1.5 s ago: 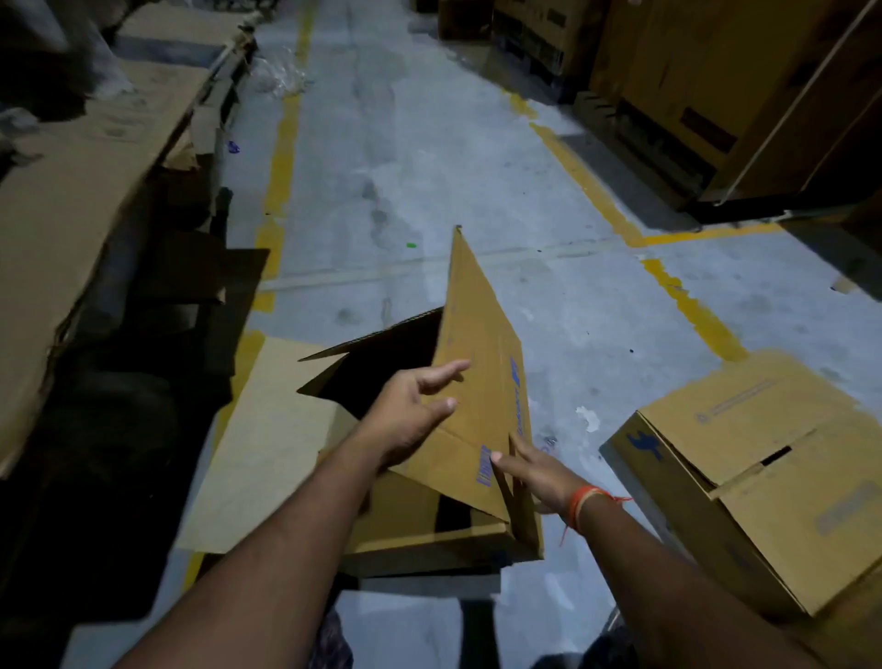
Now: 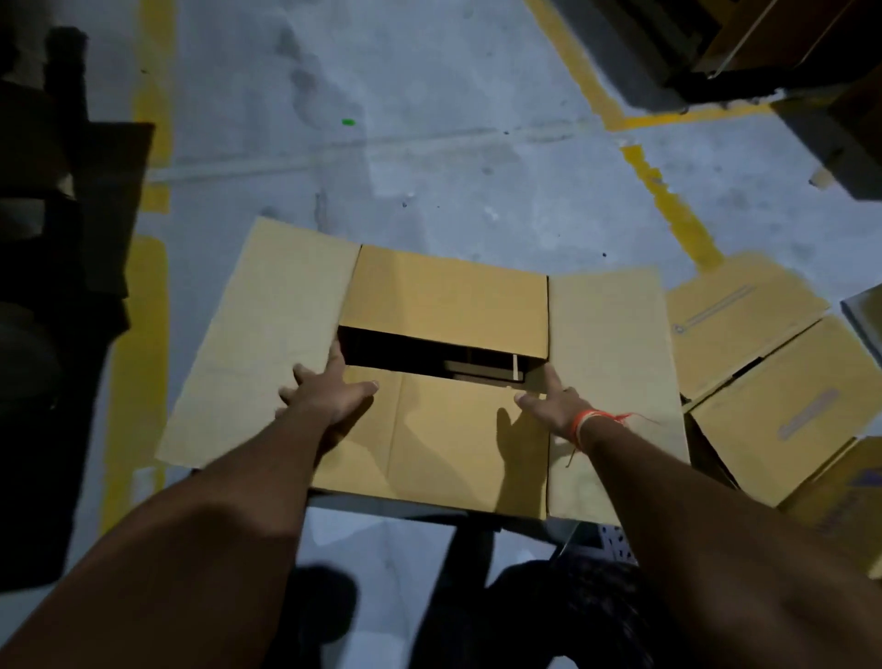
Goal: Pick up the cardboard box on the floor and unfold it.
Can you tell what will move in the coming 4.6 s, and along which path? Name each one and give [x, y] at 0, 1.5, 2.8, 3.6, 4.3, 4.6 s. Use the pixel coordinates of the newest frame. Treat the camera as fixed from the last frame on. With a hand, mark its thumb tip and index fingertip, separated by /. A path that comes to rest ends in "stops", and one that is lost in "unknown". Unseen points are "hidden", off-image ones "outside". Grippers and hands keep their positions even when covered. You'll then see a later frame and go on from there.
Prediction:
brown Flipkart cardboard box: [434, 386] [431, 432] [416, 397] [414, 373] [417, 369] [413, 357]
left hand: [376, 381]/[334, 342] [416, 540]/[404, 531] [358, 410]/[374, 431] [344, 325]/[332, 265] [292, 337]/[306, 273] [228, 303]/[232, 214]
right hand: [512, 397]/[546, 366] [473, 558]/[454, 543] [465, 409]/[457, 406] [435, 300]/[434, 254] [412, 418]/[407, 366] [310, 434]/[312, 391]

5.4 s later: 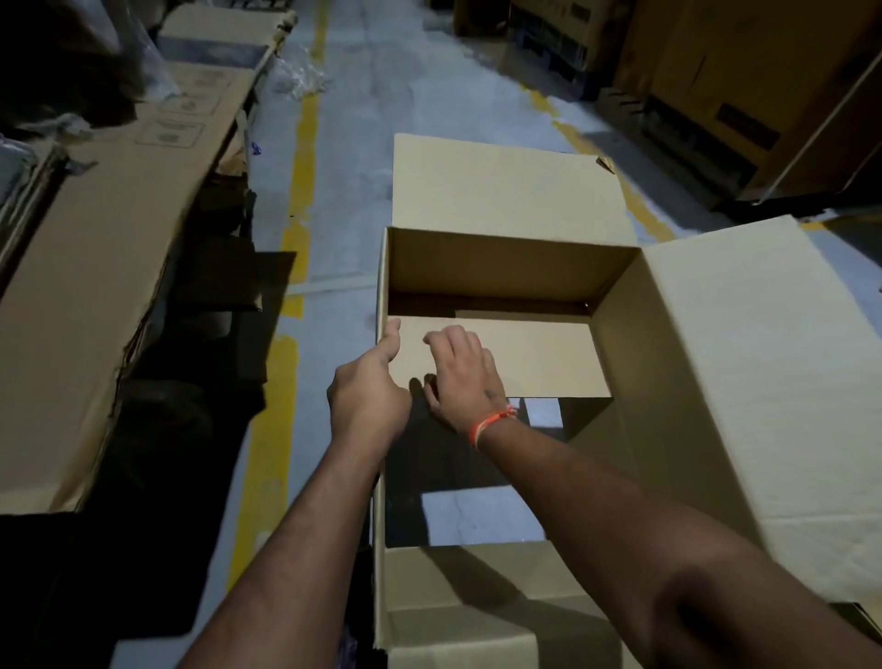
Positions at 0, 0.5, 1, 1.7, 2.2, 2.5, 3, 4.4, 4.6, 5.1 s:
brown Flipkart cardboard box: [531, 428] [522, 428] [569, 435] [571, 428] [538, 439] [543, 463] [562, 477] [539, 445] [559, 447] [566, 459]
left hand: [382, 384]/[380, 316] [395, 385]/[405, 321] [439, 389]/[465, 324] [434, 382]/[458, 331] [409, 426]/[431, 384] [421, 515]/[399, 452] [434, 562]/[402, 482] [467, 442]/[432, 395] [470, 443]/[435, 394] [486, 441]/[470, 381]
right hand: [426, 386]/[429, 346] [469, 473]/[474, 441] [536, 318]/[510, 343] [434, 432]/[413, 461] [523, 496]/[526, 489] [620, 532]/[628, 501] [644, 637]/[648, 595] [617, 558]/[605, 504] [688, 500]/[683, 451] [726, 509]/[699, 445]

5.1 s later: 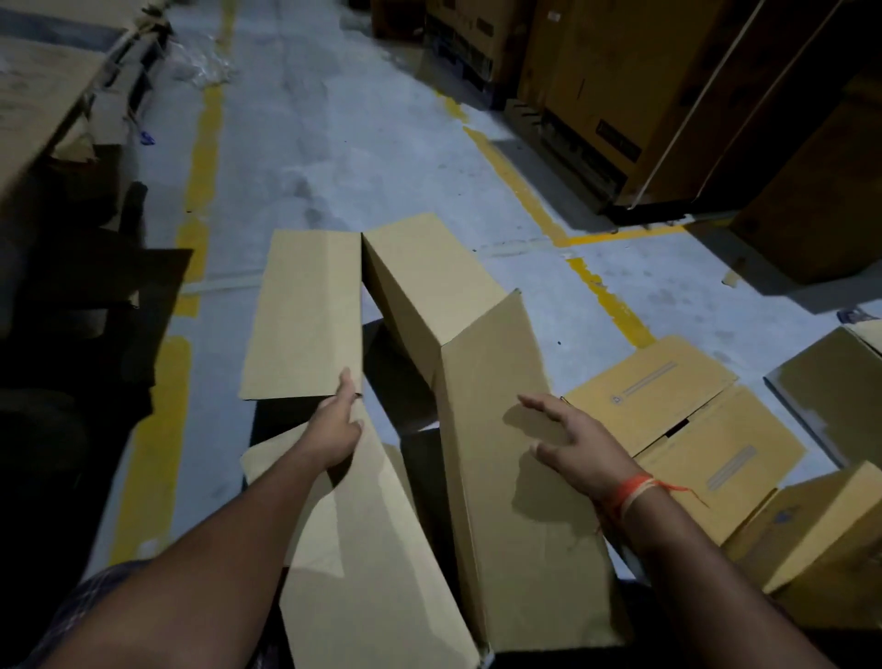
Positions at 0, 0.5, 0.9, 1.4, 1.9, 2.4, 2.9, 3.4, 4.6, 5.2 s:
brown Flipkart cardboard box: [420, 428] [404, 436] [403, 437] [402, 437] [415, 428] [394, 415] [418, 401] [392, 472] [382, 472] [383, 469]
left hand: [359, 420]/[344, 366] [392, 425]/[373, 359] [353, 406]/[294, 382] [326, 411]/[262, 418] [313, 385]/[320, 375] [385, 322]/[344, 310] [386, 360]/[389, 330] [327, 428]/[330, 399] [307, 452]/[309, 413] [305, 455]/[307, 413]
right hand: [540, 454]/[522, 404] [509, 457]/[468, 407] [517, 458]/[476, 410] [522, 457]/[479, 411] [514, 450]/[468, 403] [377, 534]/[377, 409] [413, 465]/[435, 422] [430, 496]/[453, 477] [467, 462]/[488, 451] [457, 458]/[482, 449]

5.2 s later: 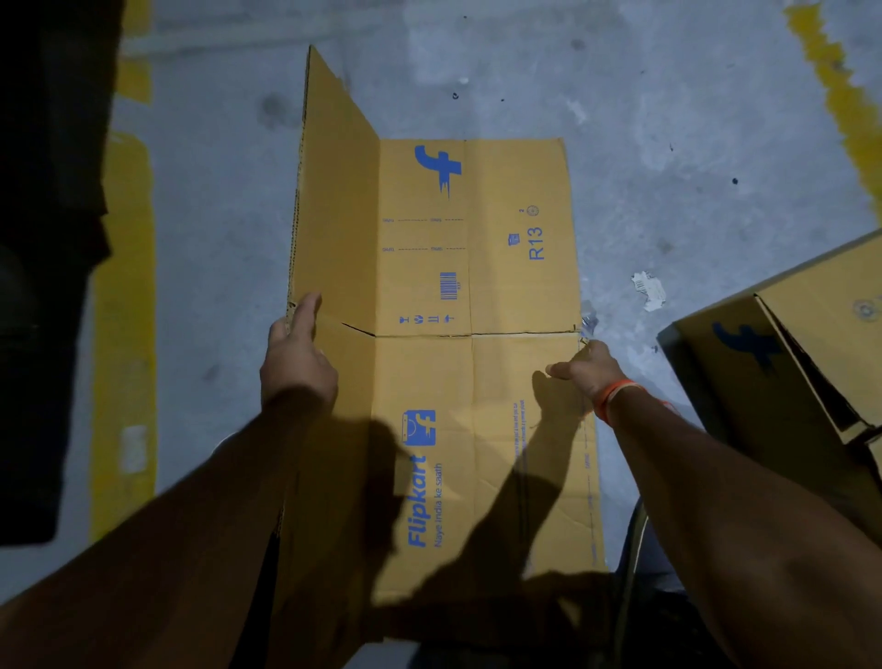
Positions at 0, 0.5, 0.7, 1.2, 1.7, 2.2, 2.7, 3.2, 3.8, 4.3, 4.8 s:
brown Flipkart cardboard box: [430, 379] [428, 378] [428, 376] [425, 375] [433, 11] hidden hidden hidden hidden hidden hidden
left hand: [309, 356]/[308, 290] [313, 358]/[312, 292] [310, 359]/[313, 292] [326, 362]/[331, 294] outside unknown
right hand: [543, 368]/[580, 351] [559, 349]/[578, 347] [554, 353]/[577, 328] [548, 350]/[571, 311] outside unknown

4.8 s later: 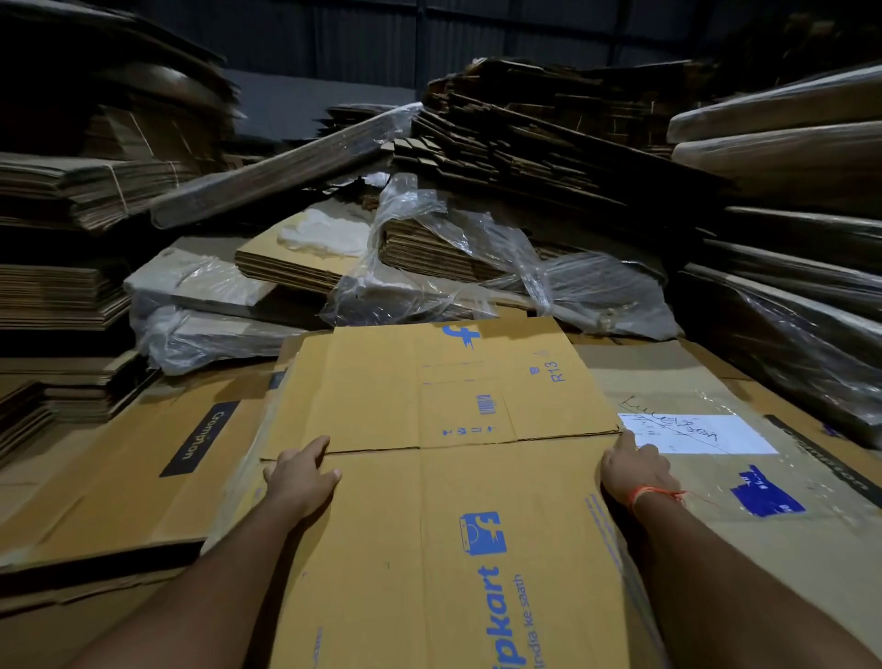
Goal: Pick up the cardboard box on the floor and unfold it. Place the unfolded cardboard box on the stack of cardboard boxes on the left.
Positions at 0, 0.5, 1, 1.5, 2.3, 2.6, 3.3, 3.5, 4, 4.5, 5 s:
brown Flipkart cardboard box: [462, 483] [460, 484] [460, 482] [464, 488] [424, 591] [424, 591] hidden hidden hidden hidden hidden
left hand: [339, 468]/[323, 436] [343, 463]/[326, 434] [344, 461]/[329, 433] [371, 440]/[353, 421] outside outside unknown
right hand: [615, 450]/[626, 444] [610, 451]/[631, 439] [610, 452]/[631, 442] [594, 441]/[614, 427] outside outside unknown

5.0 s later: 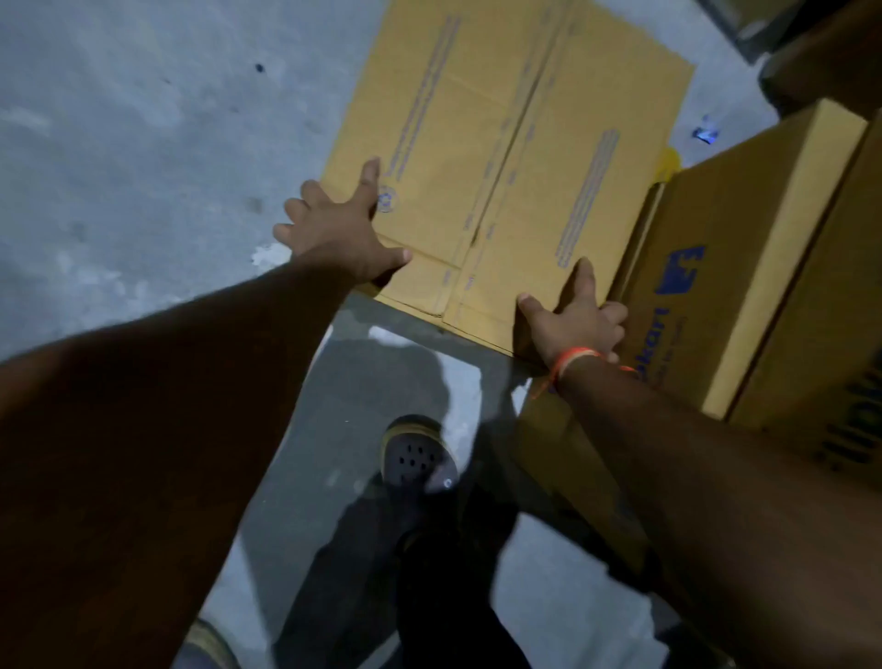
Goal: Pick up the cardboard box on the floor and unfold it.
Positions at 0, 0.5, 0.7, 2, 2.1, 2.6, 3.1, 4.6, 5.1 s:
brown Flipkart cardboard box: [510, 166] [204, 272] [83, 390] outside outside outside [50, 654] [140, 571] [53, 652]
left hand: [412, 250]/[371, 157] [180, 394]/[68, 329] [89, 493]/outside outside outside outside outside/[36, 640] [89, 611]/[52, 574] [24, 629]/outside
right hand: [528, 292]/[590, 261] [318, 373]/[364, 304] [231, 456]/[266, 377] outside outside outside [102, 648]/[114, 507] [216, 568]/[187, 513] [142, 609]/[25, 584]

